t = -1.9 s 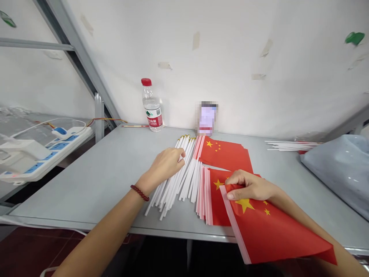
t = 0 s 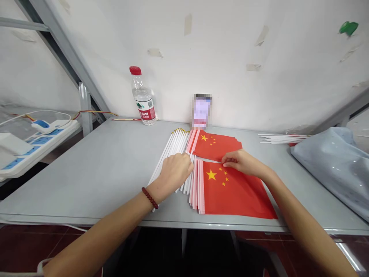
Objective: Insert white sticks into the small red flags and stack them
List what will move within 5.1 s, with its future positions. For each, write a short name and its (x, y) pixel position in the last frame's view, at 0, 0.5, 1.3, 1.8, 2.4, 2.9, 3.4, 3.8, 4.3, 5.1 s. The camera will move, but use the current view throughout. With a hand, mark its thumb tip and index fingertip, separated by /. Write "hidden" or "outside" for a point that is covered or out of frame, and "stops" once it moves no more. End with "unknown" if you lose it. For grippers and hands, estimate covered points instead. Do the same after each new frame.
small red flag: (216, 145) (216, 147) (254, 147) (262, 160) (249, 195) (252, 220) (262, 236) (322, 220) (257, 199) (239, 190)
white stick with gold tip: hidden (195, 148) (235, 146) (235, 156) (221, 160) (210, 170) (149, 144) (163, 167) hidden hidden
left hand: (188, 162)/(185, 168) (192, 159)/(189, 164) (208, 167)/(212, 164) (213, 199)/(224, 175) (217, 201)/(222, 162) (208, 161)/(212, 153) (164, 128)/(164, 126) (177, 148)/(179, 150) (190, 150)/(190, 153) (193, 156)/(193, 161)
right hand: (225, 163)/(224, 167) (227, 152)/(227, 153) (272, 124)/(270, 128) (259, 128)/(262, 137) (223, 156)/(227, 166) (216, 199)/(234, 192) (234, 254)/(244, 214) (310, 207)/(308, 201) (234, 175)/(242, 178) (230, 170)/(231, 169)

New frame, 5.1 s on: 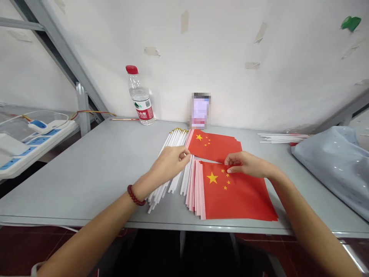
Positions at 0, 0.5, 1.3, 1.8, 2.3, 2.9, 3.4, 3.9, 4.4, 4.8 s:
small red flag: (214, 146) (214, 146) (214, 146) (242, 149) (269, 166) (259, 176) (258, 176) (257, 177) (240, 196) (268, 232)
white stick with gold tip: hidden hidden (187, 149) (230, 148) (228, 153) (222, 164) (222, 159) (223, 155) (215, 160) (206, 174)
left hand: (190, 157)/(191, 162) (181, 159)/(178, 162) (185, 157)/(181, 162) (206, 167)/(200, 169) (192, 176)/(204, 160) (190, 201)/(209, 183) (202, 173)/(208, 163) (204, 184)/(211, 179) (211, 206)/(220, 169) (204, 165)/(207, 161)
right hand: (228, 171)/(230, 170) (226, 169)/(227, 168) (229, 150)/(230, 147) (257, 130)/(251, 134) (261, 130)/(266, 137) (250, 133)/(258, 143) unknown

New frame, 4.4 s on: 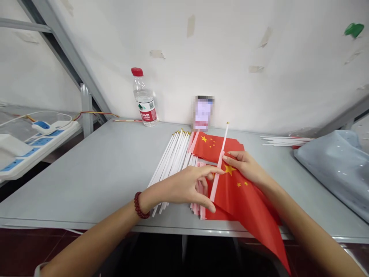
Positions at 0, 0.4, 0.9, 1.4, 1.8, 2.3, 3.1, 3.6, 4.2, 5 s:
small red flag: (248, 200) (278, 238) (289, 235) (284, 225) (251, 217) (233, 189) (215, 202) stops
small red flag: (213, 147) (213, 147) (213, 147) (213, 147) (213, 147) (213, 147) (213, 147) (233, 148) (277, 162) (268, 228)
white stick with gold tip: (220, 163) (212, 177) (162, 168) hidden hidden hidden hidden hidden hidden hidden
white stick with gold tip: hidden hidden hidden hidden hidden hidden hidden (223, 146) (234, 145) (209, 173)
left hand: (217, 210)/(225, 172) (209, 168)/(212, 164) (175, 150)/(177, 152) (172, 153)/(174, 148) (211, 176)/(205, 181) (192, 159)/(189, 164) (185, 165)/(183, 172) (205, 162)/(201, 167) (201, 166)/(207, 162) (208, 169)/(214, 163)
right hand: (223, 157)/(232, 168) (231, 221)/(247, 208) (231, 201)/(247, 195) (229, 185)/(244, 186) (213, 178)/(222, 184) (236, 168)/(236, 170) (243, 172)/(242, 177) (247, 140)/(246, 130) (268, 132)/(269, 139) (223, 200)/(236, 202)

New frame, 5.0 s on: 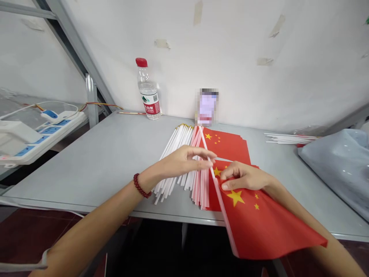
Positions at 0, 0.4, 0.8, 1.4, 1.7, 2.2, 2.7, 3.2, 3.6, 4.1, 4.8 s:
small red flag: (265, 219) (272, 216) (266, 206) (264, 205) (264, 205) (264, 206) (249, 198) (238, 188) (240, 190) stops
small red flag: (226, 146) (226, 146) (226, 146) (226, 146) (226, 146) (226, 146) (226, 146) (226, 146) (226, 146) (226, 146) (236, 142)
white stick with gold tip: (210, 165) (168, 156) (163, 166) (146, 167) (148, 152) (161, 162) hidden hidden hidden hidden hidden
left hand: (209, 161)/(215, 157) (177, 145)/(184, 147) (179, 144)/(183, 139) (151, 148)/(147, 141) (163, 136)/(163, 130) (177, 142)/(178, 137) (212, 168)/(214, 167) (209, 165)/(203, 173) (189, 148)/(188, 149) (194, 160)/(189, 166) (205, 156)/(202, 160)
right hand: (223, 192)/(236, 194) (230, 185)/(236, 188) (227, 174)/(232, 179) (225, 175)/(230, 180) (225, 175)/(229, 179) (224, 176)/(227, 180) (221, 162)/(222, 168) (230, 167)/(226, 165) (238, 172)/(240, 172) (233, 169)/(230, 163) (236, 144)/(239, 131)

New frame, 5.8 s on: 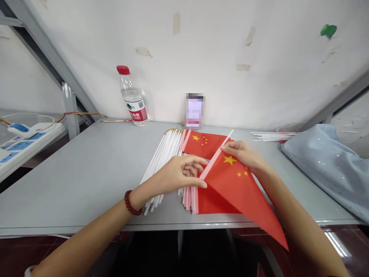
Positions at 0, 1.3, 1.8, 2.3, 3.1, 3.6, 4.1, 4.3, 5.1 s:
small red flag: (239, 185) (272, 225) (252, 213) (226, 184) (231, 189) stops
small red flag: (203, 143) (203, 143) (203, 143) (203, 143) (203, 143) (203, 143) (215, 146) (225, 146) (254, 144)
white stick with gold tip: (217, 155) (160, 168) hidden hidden hidden hidden hidden hidden hidden
white stick with gold tip: hidden hidden hidden hidden hidden hidden (199, 142) (213, 142) (231, 135)
left hand: (207, 187)/(209, 165) (171, 150)/(173, 144) (181, 150)/(180, 150) (200, 166)/(191, 177) (179, 160)/(173, 168) (179, 158)/(174, 165) (189, 156)/(184, 160) (193, 159)/(187, 162) (191, 154)/(193, 153)
right hand: (223, 145)/(227, 153) (229, 200)/(234, 200) (216, 173)/(220, 178) (218, 159)/(219, 162) (221, 161)/(221, 162) (221, 162)/(221, 163) (228, 139)/(230, 132) (237, 133)/(239, 121) (275, 121)/(273, 123)

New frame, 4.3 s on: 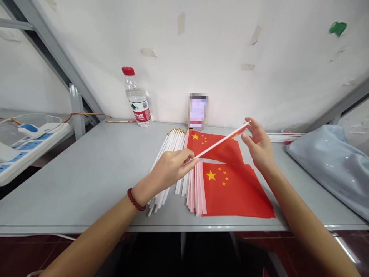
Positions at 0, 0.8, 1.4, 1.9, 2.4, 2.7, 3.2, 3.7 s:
small red flag: (229, 147) (260, 146) (243, 180) (252, 205) (267, 225) (266, 227) (261, 223) (242, 206)
white stick with gold tip: (218, 143) (236, 136) (222, 154) (213, 166) (190, 160) (161, 153) (159, 169) hidden
left hand: (197, 160)/(191, 163) (195, 155)/(197, 154) (208, 179)/(208, 163) (214, 204)/(218, 161) (183, 143)/(183, 143) (163, 142)/(165, 137) (166, 150)/(171, 139) (202, 180)/(212, 171)
right hand: (241, 133)/(244, 122) (281, 122)/(279, 124) (230, 145)/(231, 154) (215, 177)/(227, 181) (228, 216)/(235, 208) (229, 213)/(233, 207) (223, 205)/(224, 200) (212, 173)/(214, 177)

